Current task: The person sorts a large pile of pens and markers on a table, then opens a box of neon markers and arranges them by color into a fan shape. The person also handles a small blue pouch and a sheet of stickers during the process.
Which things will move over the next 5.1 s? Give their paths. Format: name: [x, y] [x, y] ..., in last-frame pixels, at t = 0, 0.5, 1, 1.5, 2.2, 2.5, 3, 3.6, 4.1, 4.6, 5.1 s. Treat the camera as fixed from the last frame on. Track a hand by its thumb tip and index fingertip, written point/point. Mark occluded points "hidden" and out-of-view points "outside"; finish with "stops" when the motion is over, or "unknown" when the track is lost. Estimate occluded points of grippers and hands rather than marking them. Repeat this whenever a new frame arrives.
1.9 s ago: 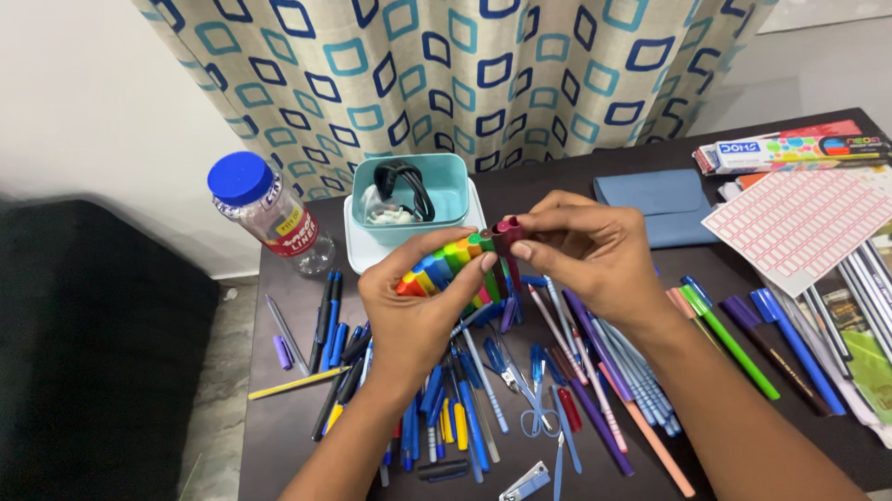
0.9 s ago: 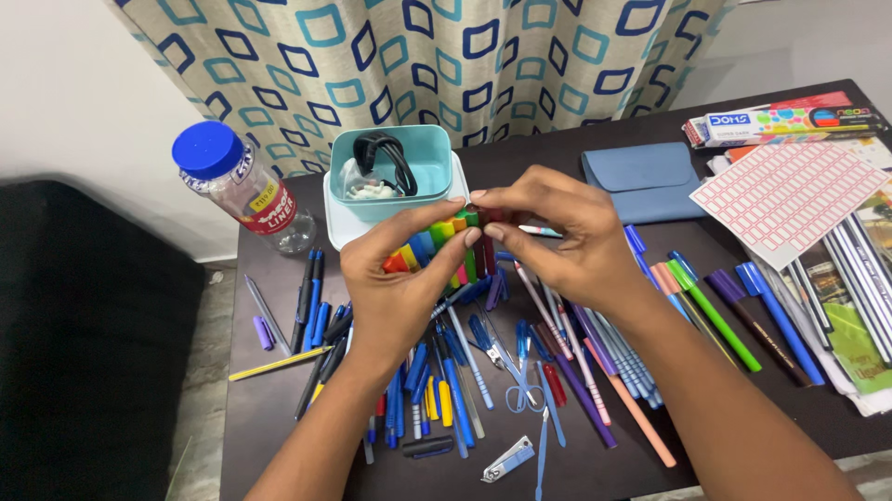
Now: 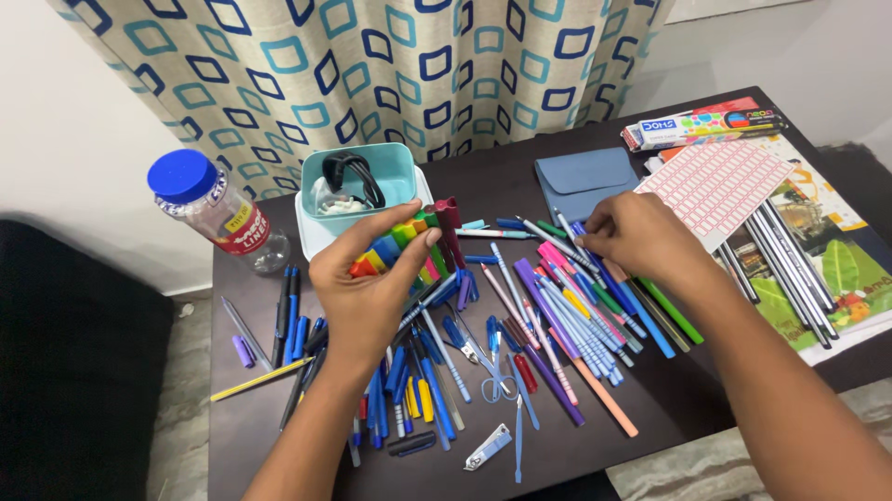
row of interlocked colored markers: [404, 248] [406, 246] [397, 239] [403, 235] [407, 205] [405, 202] [400, 202] [414, 234] [414, 232] [413, 236] [407, 227]
maroon marker: [452, 231] [448, 232] [439, 222] [441, 218] [448, 188] [446, 185] [444, 189] [461, 230] [456, 226] [450, 230] [443, 218]
royal blue marker: [596, 253] [563, 164] [453, 218] [454, 215] [458, 181] [454, 177] [451, 184] [471, 224] [463, 222] [458, 225] [449, 214]
purple marker: [546, 306] [546, 306] [546, 306] [546, 306] [546, 306] [546, 306] [516, 286] [502, 202] [463, 209] [457, 210] [443, 202]
left hand: [433, 236]/[415, 207] [430, 237]/[415, 205] [422, 229]/[408, 202] [431, 226]/[417, 199] [413, 221]/[406, 213] [411, 219]/[402, 210] [408, 219]/[398, 208] [433, 233]/[412, 215] [437, 236]/[416, 217] [439, 240]/[421, 226] [430, 231]/[411, 213]
right hand: [589, 243]/[597, 233] [573, 138]/[572, 115] [467, 216]/[456, 190] [467, 215]/[459, 190] [543, 224]/[538, 215] [528, 260]/[550, 252] [486, 275]/[500, 259] [503, 182]/[505, 157] [483, 207]/[479, 173] [481, 213]/[480, 186] [532, 222]/[542, 215]

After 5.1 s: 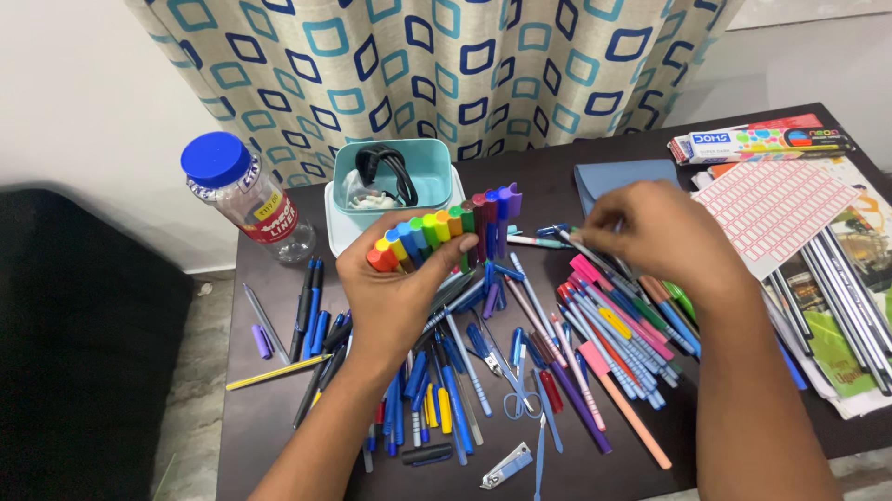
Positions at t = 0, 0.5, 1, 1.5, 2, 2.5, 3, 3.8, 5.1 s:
row of interlocked colored markers: [443, 234] [444, 232] [446, 230] [446, 232] [454, 240] [455, 240] [557, 166] [558, 165] [561, 185]
maroon marker: [482, 227] [483, 228] [486, 224] [484, 227] [489, 237] [487, 233] [586, 155] [574, 162] hidden
royal blue marker: [492, 224] [493, 225] [498, 220] [495, 224] [500, 235] [498, 231] [599, 152] [584, 161] [574, 176]
purple marker: [505, 220] [507, 222] [515, 223] [512, 223] [518, 233] [516, 232] [631, 166] [612, 171] [595, 178]
pink marker: hidden [597, 287] [586, 198] [541, 205] [529, 221] [527, 215] [625, 137] [602, 161] [596, 162]
pink marker with dusky barrel: [620, 306] [620, 306] [620, 306] [620, 306] [620, 306] [620, 306] [620, 306] [620, 306] [630, 283]
left hand: [467, 240]/[448, 218] [465, 239]/[442, 214] [466, 233]/[441, 211] [465, 234]/[441, 214] [471, 245]/[454, 222] [469, 247]/[452, 223] [530, 156]/[558, 115] [515, 155]/[563, 112] [585, 150]/[578, 134]
right hand: [574, 235]/[585, 228] [575, 261]/[589, 253] [614, 153]/[619, 139] [557, 188]/[568, 146] [534, 210]/[534, 183] [522, 232]/[524, 195] [601, 141]/[620, 92] [597, 149]/[604, 114] [592, 246]/[605, 244]

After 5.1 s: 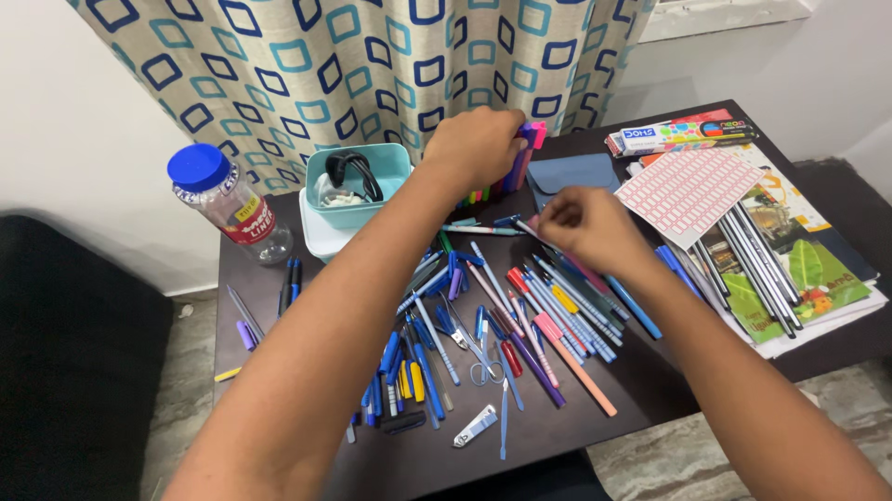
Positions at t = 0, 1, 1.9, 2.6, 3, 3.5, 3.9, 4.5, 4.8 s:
pink marker with dusky barrel: [569, 256] [544, 160] [534, 157] [532, 157] [530, 158] [532, 158] [534, 148] [531, 156] [531, 156]
orange-red marker: [541, 309] [541, 309] [541, 309] [541, 309] [541, 309] [536, 299] [529, 230] [593, 170] [589, 155]
left hand: [521, 144]/[515, 131] [541, 141]/[530, 124] [535, 142]/[529, 126] [540, 141]/[530, 123] [536, 143]/[528, 125] [539, 142]/[532, 123] [530, 140]/[532, 123] [538, 142]/[528, 123] [539, 140]/[530, 122]
right hand: [534, 226]/[546, 225] [550, 134]/[566, 120] [544, 135]/[544, 122] [544, 138]/[545, 124] [537, 217]/[557, 219] [503, 263]/[517, 254] [531, 181]/[528, 189] [589, 119]/[581, 130] [594, 109]/[568, 111]

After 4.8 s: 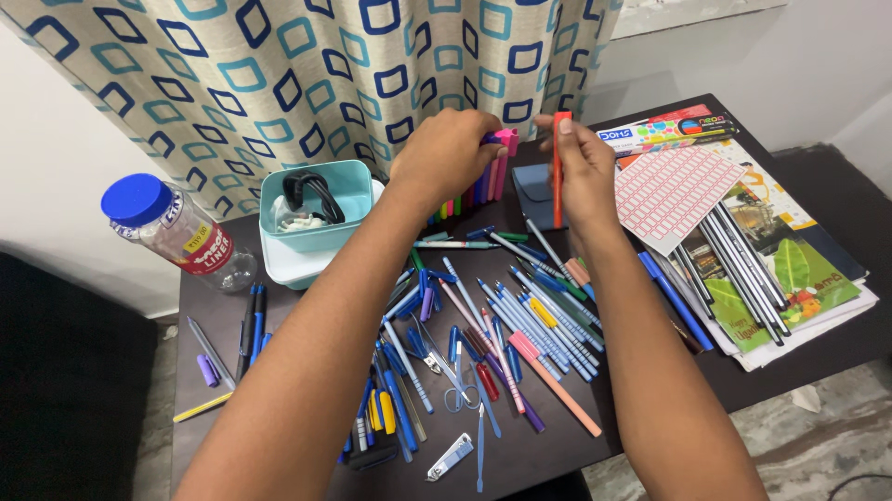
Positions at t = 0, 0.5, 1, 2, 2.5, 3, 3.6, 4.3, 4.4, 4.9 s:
row of interlocked colored markers: [478, 186] [475, 188] [479, 187] [474, 186] [480, 178] [472, 179] [459, 177] [455, 164] [454, 165] [457, 173]
royal blue marker: hidden hidden [483, 184] [482, 170] [484, 168] [480, 163] [475, 161] hidden hidden hidden
purple marker: hidden hidden [491, 177] [490, 167] [492, 167] [488, 161] [483, 157] hidden hidden hidden
orange-red marker: [559, 167] [529, 155] [513, 162] [515, 163] [516, 162] [511, 155] [503, 149] [465, 114] [465, 118] [426, 123]
peach marker with pink cap: [555, 384] [555, 384] [555, 384] [555, 384] [555, 384] [516, 341] [575, 208] [505, 169] [506, 174] [502, 195]
left hand: [506, 152]/[497, 132] [505, 153]/[498, 131] [506, 151]/[500, 133] [487, 167]/[477, 137] [477, 169]/[469, 140] [479, 156]/[463, 130] [451, 159]/[459, 130] [444, 137]/[467, 131] [442, 133]/[462, 133] [451, 119]/[437, 99]
right hand: [563, 117]/[537, 119] [534, 141]/[534, 124] [524, 149]/[522, 136] [522, 148]/[524, 132] [529, 320]/[554, 306] [524, 366]/[539, 357] [567, 206]/[571, 201] [504, 168]/[500, 157] [509, 167]/[496, 157] [474, 185]/[480, 166]

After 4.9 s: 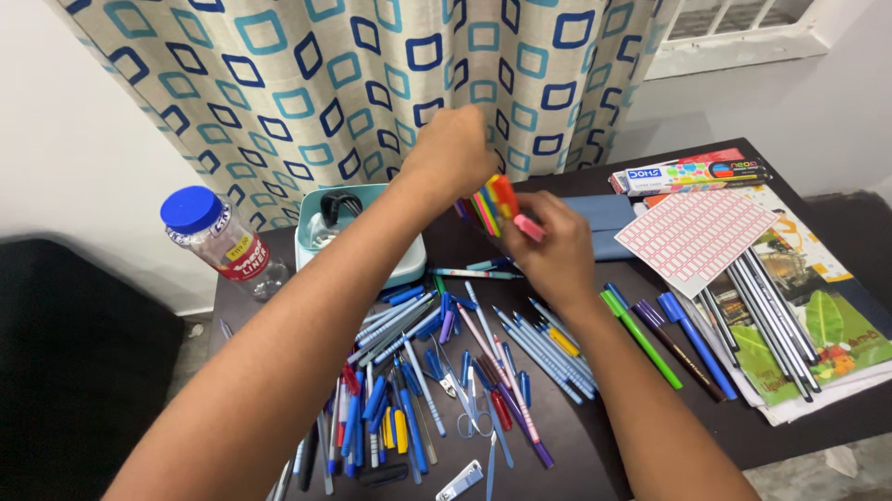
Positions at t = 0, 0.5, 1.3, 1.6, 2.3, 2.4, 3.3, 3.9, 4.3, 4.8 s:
row of interlocked colored markers: [488, 205] [504, 210] [496, 214] [500, 217] [499, 218] [500, 217] [553, 201] [486, 226] [485, 246] [474, 251]
maroon marker: hidden hidden hidden hidden hidden hidden hidden [512, 211] [509, 239] [495, 248]
royal blue marker: hidden hidden hidden hidden hidden hidden hidden [523, 205] [520, 236] [503, 243]
purple marker: hidden hidden hidden hidden hidden hidden hidden [532, 200] [529, 231] [512, 239]
pink marker: hidden hidden [427, 175] [431, 177] [432, 177] [433, 175] [493, 186] [539, 195] [536, 225] [519, 232]
pink marker with dusky barrel: hidden hidden hidden hidden hidden hidden hidden [545, 188] [545, 222] [526, 230]
orange-red marker: [462, 157] [426, 160] [418, 172] [420, 173] [420, 173] [420, 171] [494, 174] [549, 176] [554, 200] [533, 215]
peach marker with pink cap: [530, 228] [565, 197] [556, 191] [547, 195] [542, 200] [542, 202] [559, 205] [437, 269] [424, 270] [414, 273]
lime green marker: [643, 340] [643, 340] [643, 340] [643, 340] [643, 340] [643, 340] [643, 340] [643, 340] [643, 340] [618, 317]
left hand: [486, 154]/[474, 135] [519, 182]/[505, 169] [535, 177]/[530, 162] [538, 185]/[533, 170] [534, 182]/[537, 165] [534, 183]/[540, 166] [520, 152]/[528, 138] [485, 246]/[471, 218] [475, 268]/[464, 255] [466, 269]/[459, 248]
right hand: [503, 217]/[510, 200] [525, 202]/[531, 186] [560, 182]/[557, 176] [552, 188]/[548, 181] [543, 193]/[540, 185] [543, 200]/[541, 192] [575, 183]/[535, 193] [553, 205]/[539, 183] [612, 327]/[624, 304] [597, 313]/[605, 287]

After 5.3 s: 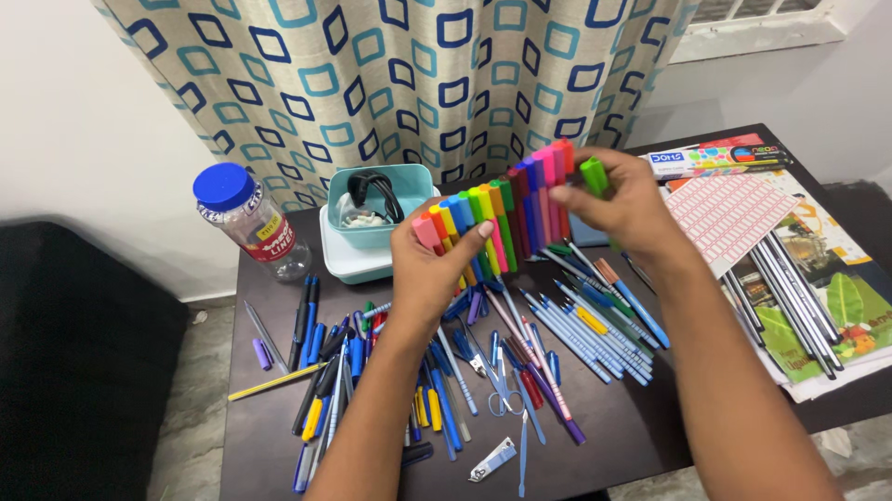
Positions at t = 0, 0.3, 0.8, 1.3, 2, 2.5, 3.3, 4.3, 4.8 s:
row of interlocked colored markers: [496, 216] [537, 170] [543, 193] [540, 190] [536, 193] [533, 198] [541, 188] stops
royal blue marker: [534, 206] [555, 162] hidden hidden hidden hidden hidden hidden hidden
pink marker: [552, 193] [572, 158] hidden hidden hidden hidden hidden hidden hidden
pink marker with dusky barrel: [560, 191] [582, 154] hidden hidden hidden hidden hidden hidden hidden
orange-red marker: [566, 174] [595, 144] [572, 167] [570, 173] [572, 176] [569, 181] stops
peach marker with pink cap: [428, 237] [479, 190] [455, 175] [454, 180] [457, 181] [455, 182] [454, 182] stops
lime green marker: [596, 181] [619, 165] [602, 186] [619, 160] [582, 174] stops
light blue marker with peach cap: [630, 302] [630, 302] [630, 302] [630, 302] [630, 302] [630, 302] [661, 289] [646, 225] [616, 201]
left hand: [488, 226]/[475, 209] [515, 192]/[508, 160] [576, 161]/[566, 134] [586, 158]/[575, 146] [589, 155]/[581, 142] [586, 155]/[581, 144] stops
right hand: [557, 195]/[554, 172] [567, 165]/[568, 147] [557, 175]/[564, 162] [623, 126]/[626, 117] [589, 161]/[592, 140] [585, 162]/[587, 143] [612, 255]/[632, 258] [679, 121]/[666, 129] [647, 128]/[625, 150]

